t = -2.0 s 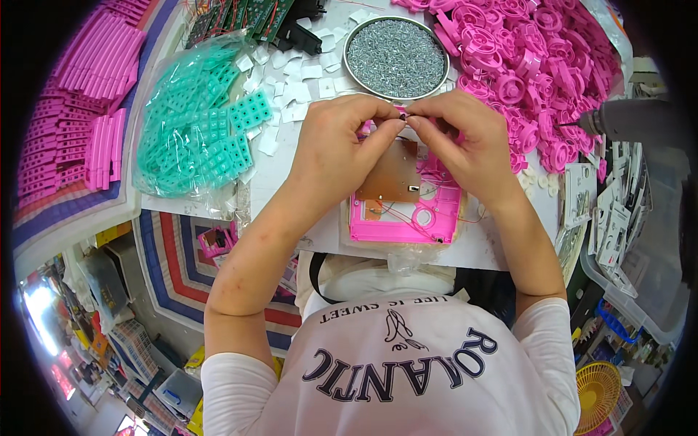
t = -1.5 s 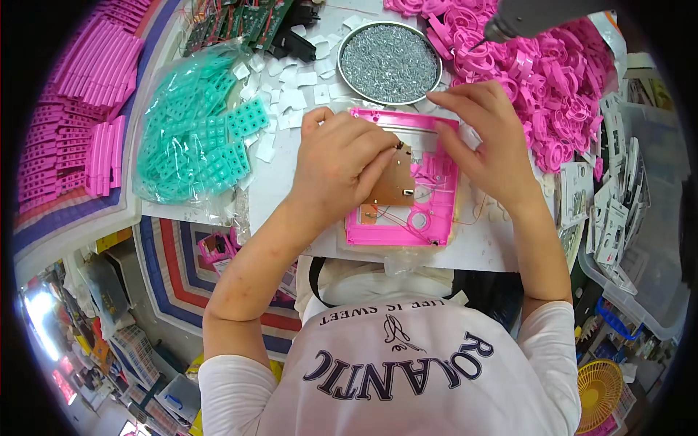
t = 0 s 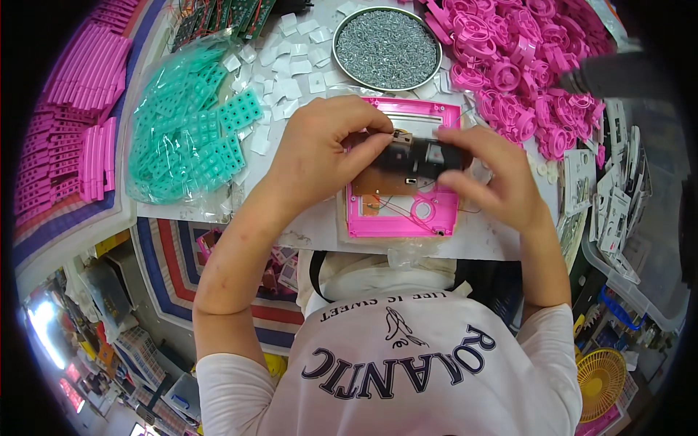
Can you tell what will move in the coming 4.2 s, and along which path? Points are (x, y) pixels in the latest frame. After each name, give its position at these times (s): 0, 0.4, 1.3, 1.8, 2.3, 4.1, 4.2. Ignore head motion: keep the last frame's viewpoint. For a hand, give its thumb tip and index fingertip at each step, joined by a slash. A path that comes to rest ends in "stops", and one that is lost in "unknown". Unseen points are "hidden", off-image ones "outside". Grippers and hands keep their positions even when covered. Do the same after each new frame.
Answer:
black plastic roller mechanism: (417, 156) (412, 134) (416, 167) (414, 172) (412, 174) (426, 169) (430, 171)
grey electric screwdriver: (622, 75) (622, 75) (622, 75) (622, 75) (622, 75) (584, 174) (583, 174)
left hand: (380, 138)/(382, 130) (382, 131)/(381, 122) (394, 143)/(386, 138) (386, 156)/(393, 147) (393, 148)/(389, 145) (408, 163)/(406, 144) (409, 162)/(405, 140)
right hand: (448, 183)/(444, 136) (445, 160)/(437, 115) (437, 185)/(430, 138) (434, 190)/(418, 142) (430, 190)/(411, 151) (593, 255)/(558, 117) (591, 251)/(553, 117)

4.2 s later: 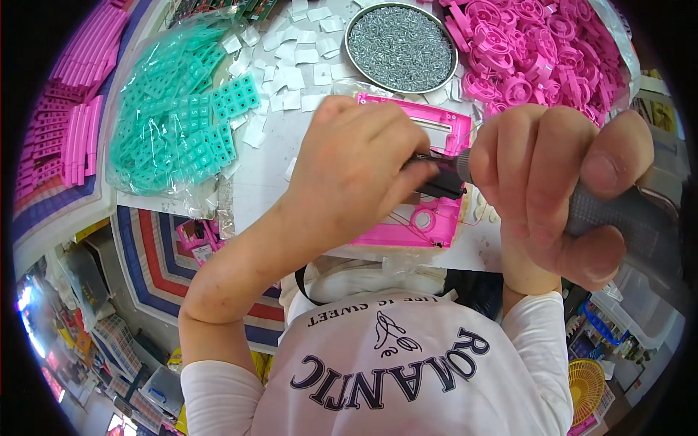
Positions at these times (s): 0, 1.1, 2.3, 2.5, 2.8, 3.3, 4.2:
pink toy panel with brown circuit board: (417, 194) (403, 181) (408, 173) (409, 175) stops
black plastic roller mechanism: (438, 182) (417, 174) (402, 121) (401, 118) (416, 118) (416, 118) (427, 117)
grey electric screwdriver: (594, 207) (567, 208) (627, 54) (627, 54) (627, 54) (602, 76) (590, 91)
left hand: (418, 171)/(418, 148) (398, 196)/(401, 157) (393, 185)/(390, 121) (392, 181)/(388, 119) (381, 54)/(372, 39) (413, 71)/(410, 60) (416, 137)/(422, 112)
right hand: (609, 295)/(611, 176) (503, 263)/(473, 119) (439, 143)/(434, 116) (439, 137)/(427, 105) (495, 170)/(505, 103) (574, 42)/outside (523, 70)/(531, 28)

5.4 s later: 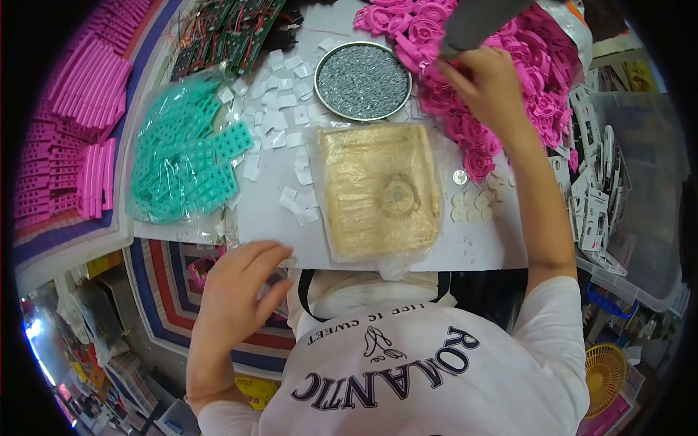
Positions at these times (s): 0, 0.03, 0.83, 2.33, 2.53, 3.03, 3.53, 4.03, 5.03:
pink round plastic knob: hidden hidden hidden hidden hidden (184, 264) (262, 284) (401, 197) (391, 201)
left hand: (276, 286)/(279, 251) (285, 280)/(290, 245) (286, 294)/(271, 280) (283, 214)/(277, 215) (286, 216)/(281, 216) (198, 262)/(196, 263) (305, 291)/(307, 279) (379, 241)/(389, 210) (102, 169)/(83, 174)
right hand: (441, 73)/(441, 66) (452, 86)/(450, 78) (437, 252)/(429, 248) (209, 235)/(183, 231) (211, 236)/(187, 233) (195, 254)/(160, 244) (293, 265)/(284, 261) (408, 181)/(414, 176) (421, 217)/(417, 204)

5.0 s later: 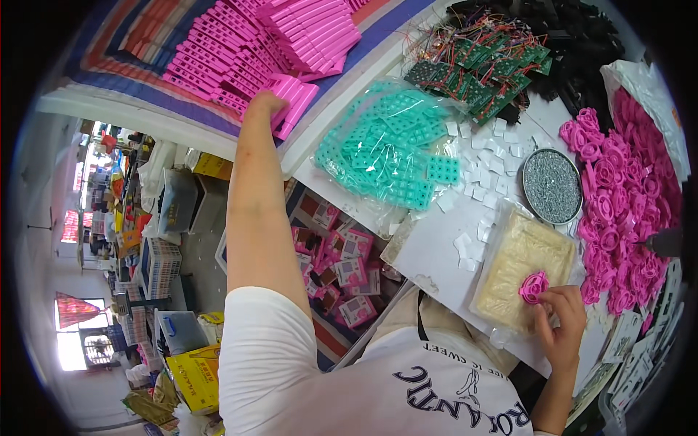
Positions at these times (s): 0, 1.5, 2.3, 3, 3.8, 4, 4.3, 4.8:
pink toy panel with keypad holes: hidden (544, 239) (538, 252) (541, 267) (538, 266) (535, 268) (523, 269) (528, 248)
white printed faceplate: hidden hidden (519, 282) (507, 263) (499, 268) (496, 273) (513, 274) (518, 254)
left hand: (290, 96)/(265, 86) (516, 273)/(502, 200) (493, 262)/(491, 215) (494, 295)/(490, 211) (487, 295)/(484, 218) (485, 300)/(480, 223) (481, 282)/(492, 226) (485, 240)/(487, 199)

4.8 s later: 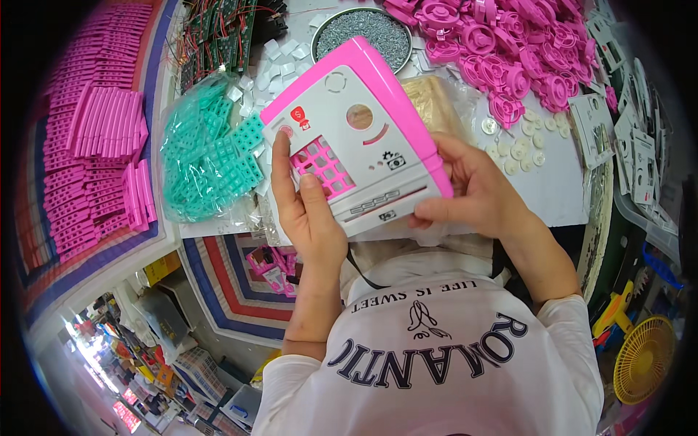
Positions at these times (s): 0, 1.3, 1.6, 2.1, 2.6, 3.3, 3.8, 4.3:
pink toy panel with keypad holes: (356, 136) (411, 156) (402, 159) (396, 153) stops
white printed faceplate: (349, 152) (387, 169) (390, 126) (385, 118) (380, 115) (384, 115) (388, 112) (389, 112)
small white plastic disc: hidden hidden hidden hidden hidden (438, 163) (421, 157) (424, 157)
left hand: (301, 173)/(277, 134) (342, 151)/(340, 126) (343, 181)/(360, 160) (329, 167)/(348, 142) (394, 197)/(403, 165) (396, 194)/(403, 175) (405, 189)/(407, 176) (406, 190)/(407, 177)
right hand: (417, 210)/(394, 148) (466, 125)/(446, 84) (457, 165)/(431, 117) (434, 174)/(423, 108) (511, 128)/(517, 107) (456, 152)/(457, 143) (434, 153)/(438, 148) (439, 151)/(436, 141)

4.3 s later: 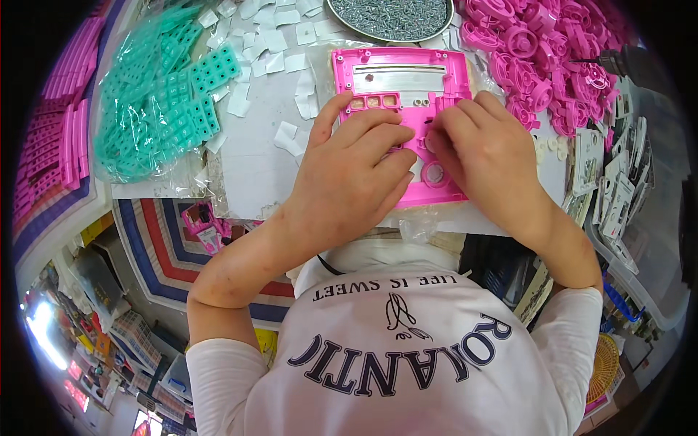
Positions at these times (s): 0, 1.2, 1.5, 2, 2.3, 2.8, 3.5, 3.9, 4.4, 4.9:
grey electric screwdriver: (638, 65) (627, 63) (623, 62) (619, 231) (622, 231) (593, 181) (632, 116) (639, 94) hidden hidden
teal rubber keypad: (215, 69) (215, 69) (215, 69) (215, 69) (215, 69) (215, 69) (215, 69) (209, 57) (387, 210) (374, 125)
left hand: (401, 175)/(407, 161) outside (400, 33)/(397, 24) (427, 178)/(438, 170) (425, 187)/(436, 176) (417, 163)/(421, 149) (212, 124)/(192, 112) (212, 64)/(200, 53) (392, 210)/(393, 180) (310, 174)/(284, 108)

